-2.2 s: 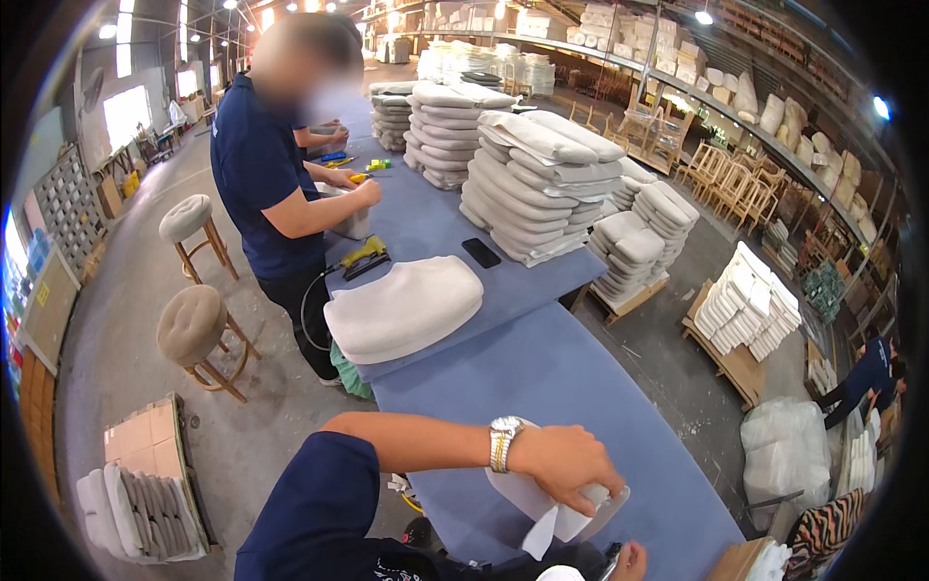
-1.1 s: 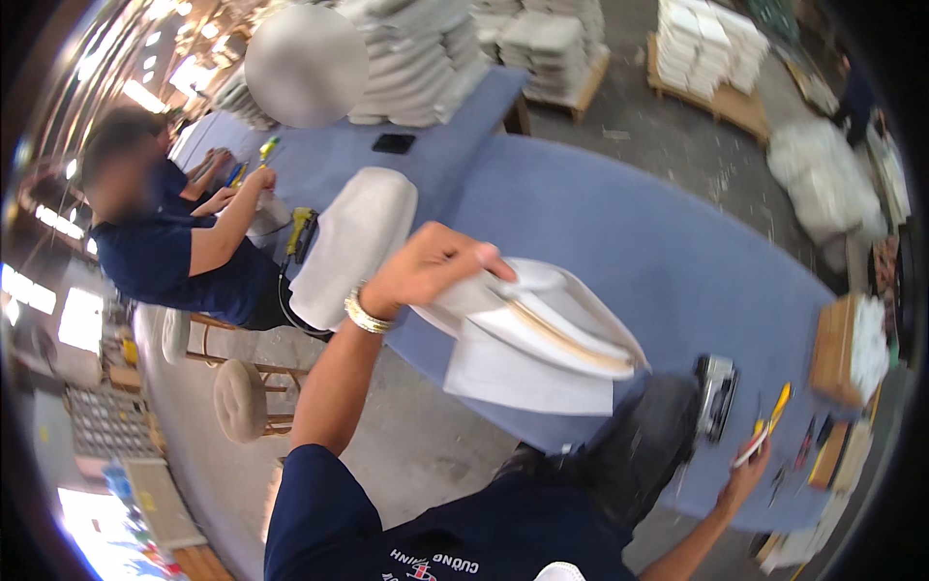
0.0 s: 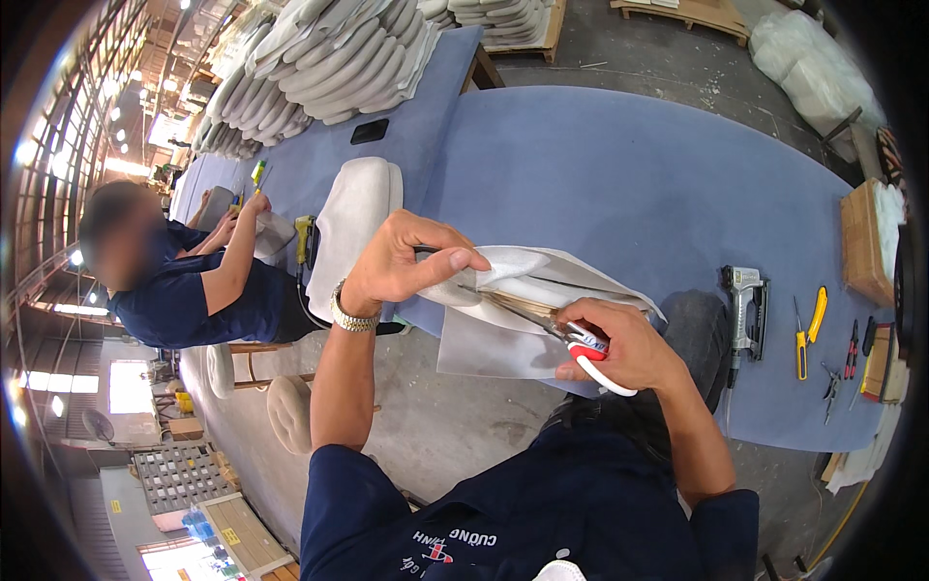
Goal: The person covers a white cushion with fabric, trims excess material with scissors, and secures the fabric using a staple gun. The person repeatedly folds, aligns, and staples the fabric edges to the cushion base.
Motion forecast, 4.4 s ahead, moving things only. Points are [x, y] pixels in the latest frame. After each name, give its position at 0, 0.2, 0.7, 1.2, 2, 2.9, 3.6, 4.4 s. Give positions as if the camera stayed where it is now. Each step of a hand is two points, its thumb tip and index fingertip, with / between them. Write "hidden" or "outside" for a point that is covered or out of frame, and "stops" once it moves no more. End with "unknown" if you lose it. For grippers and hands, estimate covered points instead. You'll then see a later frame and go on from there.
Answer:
fabric-covered white cushion: [530, 302] [532, 299] [534, 302] [534, 302] [533, 292] [538, 291] stops
red and white scissors: [569, 343] [570, 339] [569, 338] [572, 339] [566, 325] [573, 323] [574, 316] [577, 317]
left hand: [468, 258]/[477, 265] [469, 259]/[479, 265] [481, 262]/[490, 268] [476, 263]/[487, 270] [485, 247]/[496, 249] [503, 247]/[513, 246] [501, 238]/[514, 236] [505, 244]/[525, 234]
right hand: [554, 382]/[560, 327] [553, 377]/[558, 325] [548, 373]/[554, 321] [550, 374]/[556, 324] [538, 362]/[550, 316] [545, 363]/[555, 315] [549, 358]/[560, 311] [546, 355]/[560, 313]

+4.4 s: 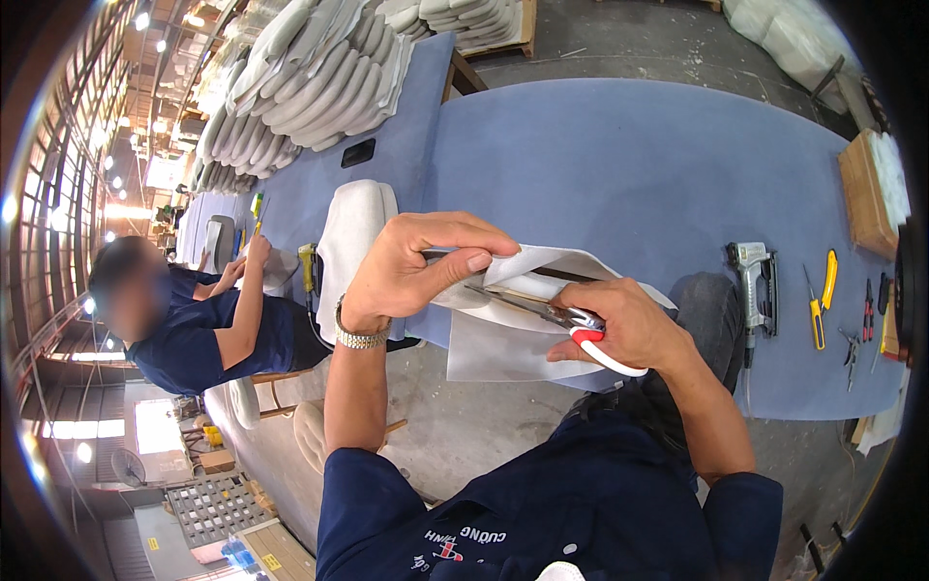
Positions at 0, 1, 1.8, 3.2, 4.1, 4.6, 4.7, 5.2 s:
fabric-covered white cushion: [534, 302] [541, 253] [557, 264] [503, 298] [524, 343] [520, 336] [515, 331] [508, 341]
red and white scissors: [575, 324] [756, 285] [792, 324] stops
left hand: [488, 263]/[508, 250] [435, 138]/[460, 168] [532, 135]/[539, 161] [459, 194]/[474, 233] [361, 357]/[419, 333] [372, 357]/[412, 342] [377, 360]/[410, 346] [376, 379]/[409, 370]
right hand: [547, 366]/[559, 320] [745, 301]/[764, 279] [561, 227]/[573, 212] [565, 429]/[567, 426] [685, 273]/[666, 270] [635, 238]/[613, 242] [619, 234]/[601, 240] [601, 225]/[577, 252]

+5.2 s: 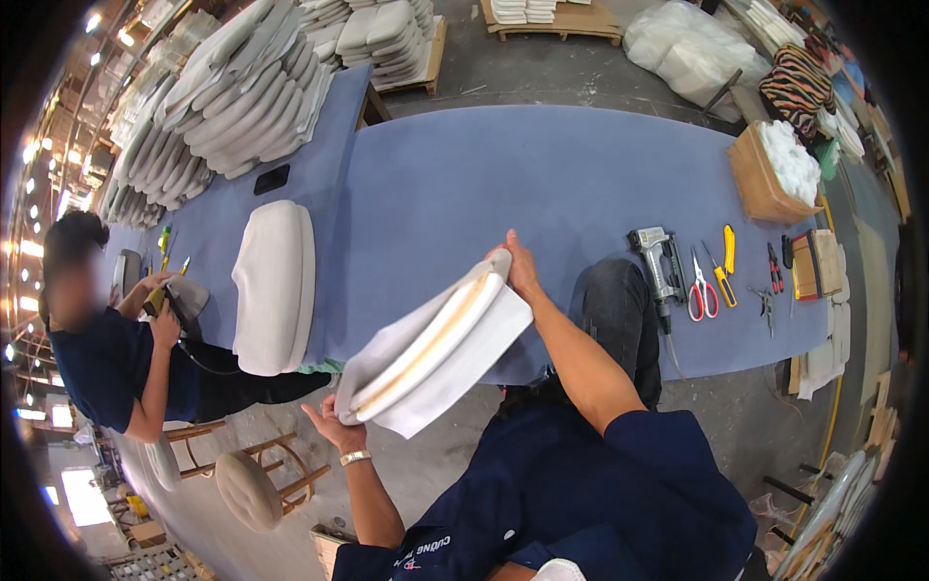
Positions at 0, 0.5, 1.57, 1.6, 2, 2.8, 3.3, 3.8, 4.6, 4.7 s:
fabric-covered white cushion: [433, 349] [494, 294] [486, 353] [488, 350] [517, 278] [528, 266] [513, 276] [511, 285] [513, 265] [512, 273]
left hand: [302, 408]/[334, 395] [424, 307]/[457, 285] [437, 413]/[410, 372] [439, 412]/[412, 374] [473, 355]/[446, 321] [522, 300]/[483, 273] [525, 239]/[487, 214] [531, 213]/[496, 188] [512, 288]/[480, 238] [521, 245]/[492, 198]
right hand: [510, 229]/[489, 258] [414, 242]/[431, 244] [543, 357]/[537, 353] [544, 352]/[538, 349] [572, 267]/[565, 269] [559, 222]/[550, 232] [548, 227]/[546, 243] stops

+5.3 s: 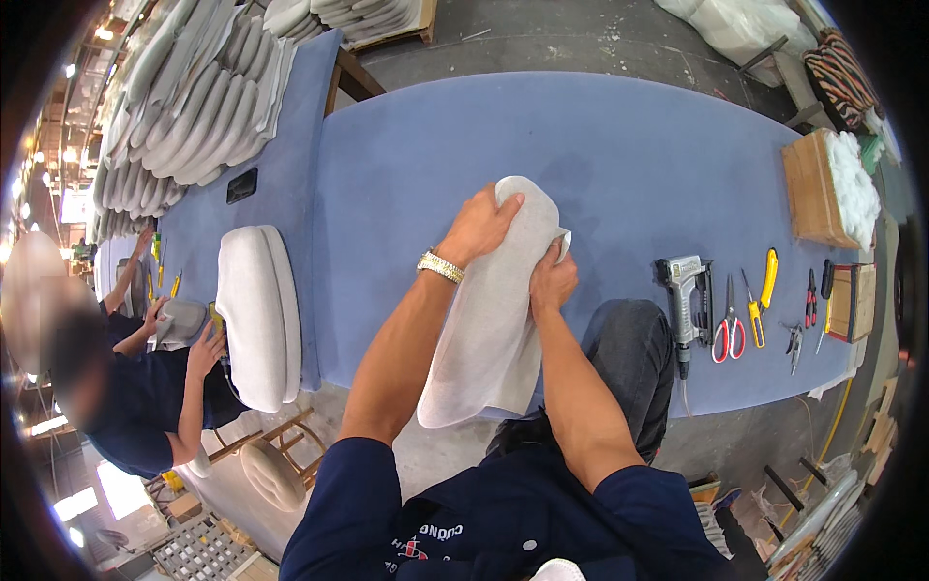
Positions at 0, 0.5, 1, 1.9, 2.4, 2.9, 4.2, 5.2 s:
fabric-covered white cushion: [493, 302] [506, 293] [521, 302] [477, 286] [462, 313] [545, 357] [552, 359] [544, 336]
left hand: [523, 199]/[499, 193] [491, 350]/[445, 305] [485, 386]/[458, 360] [460, 354]/[464, 342] [443, 365]/[458, 341] [471, 385]/[502, 370] [513, 422]/[497, 410] [485, 410]/[466, 372]
right hand: [555, 242]/[554, 246] [558, 241]/[557, 246] [575, 227]/[561, 232] [530, 314]/[529, 320] [512, 342]/[512, 352] [490, 387]/[514, 400] [501, 402]/[523, 419] [481, 389]/[497, 391]

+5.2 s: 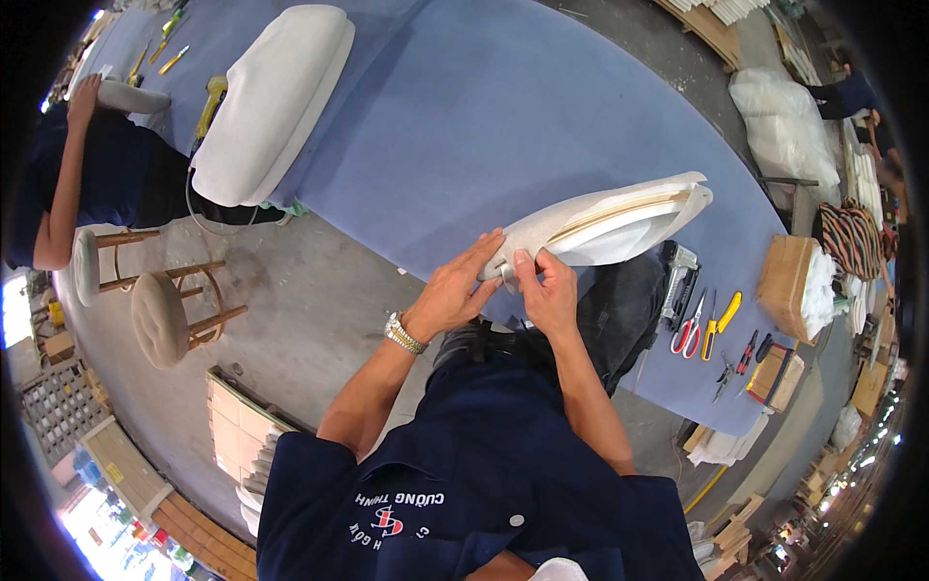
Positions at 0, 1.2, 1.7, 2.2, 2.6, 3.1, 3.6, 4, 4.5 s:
fabric-covered white cushion: [598, 229] [570, 180] [582, 198] [584, 216] stops
silver pneumatic staple gun: [678, 285] [678, 285] [678, 285] [678, 285] [677, 270] [644, 305] [559, 311] [556, 323] [541, 321]
left hand: [496, 284]/[500, 235] [484, 258]/[462, 221] [501, 277]/[485, 239] [504, 284]/[484, 244] [510, 282]/[491, 241] [518, 287]/[498, 243] [516, 298]/[504, 245] [510, 309]/[511, 249] [506, 308]/[504, 242]
right hand: [516, 254]/[520, 267] [492, 253]/[498, 261] [510, 273]/[504, 282] [653, 270]/[657, 269] [667, 283]/[686, 276] [623, 330]/[630, 314] [554, 338]/[555, 313] [555, 348]/[551, 315] [537, 350]/[536, 305]

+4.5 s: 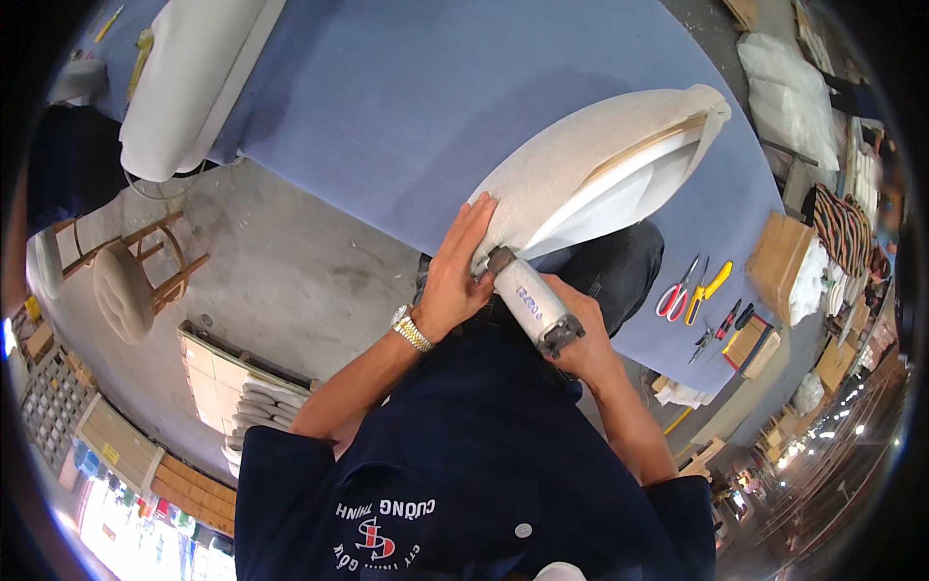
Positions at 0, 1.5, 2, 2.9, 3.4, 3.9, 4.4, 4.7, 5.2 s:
fabric-covered white cushion: [598, 171] [601, 158] [599, 162] [607, 184] [593, 191] [522, 263] [537, 281] [554, 286] [569, 278]
silver pneumatic staple gun: [534, 302] [535, 291] [521, 299] [669, 276] stops
left hand: [489, 271]/[492, 199] [473, 258]/[477, 192] [464, 263]/[473, 202] [509, 275]/[511, 223] [499, 293]/[521, 237] [408, 358]/[414, 295] [510, 335]/[519, 247] [557, 331]/[575, 242] [558, 317]/[603, 249]
right hand: [525, 328]/[526, 276] [527, 309]/[525, 264] [519, 322]/[516, 269] [662, 260]/[678, 255] [686, 166]/[703, 155] [640, 227]/[649, 214] [613, 274]/[623, 248] [605, 285]/[610, 274] [610, 283]/[609, 290]

